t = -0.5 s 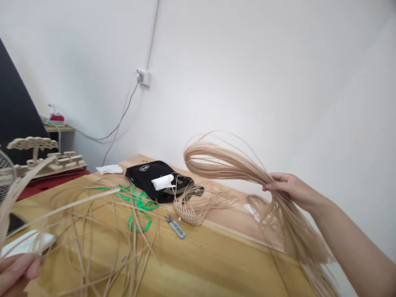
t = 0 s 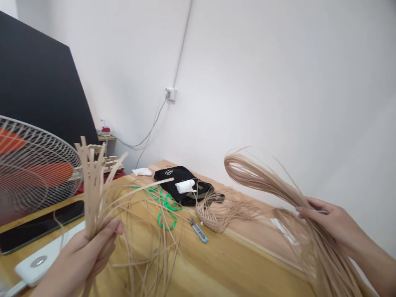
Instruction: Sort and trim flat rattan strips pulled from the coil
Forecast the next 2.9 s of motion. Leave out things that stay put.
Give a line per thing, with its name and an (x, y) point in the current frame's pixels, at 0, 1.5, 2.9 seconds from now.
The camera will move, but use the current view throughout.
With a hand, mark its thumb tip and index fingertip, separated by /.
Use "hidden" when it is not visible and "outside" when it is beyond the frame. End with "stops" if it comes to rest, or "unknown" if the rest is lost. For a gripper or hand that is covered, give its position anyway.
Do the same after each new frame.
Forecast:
large looped bundle of rattan strips: (294, 198) (263, 261) (263, 261)
small bunch of flat rattan strips: hidden (223, 279) outside
right hand: (294, 205)/(292, 200) (223, 264)/(219, 286) (240, 270)/outside

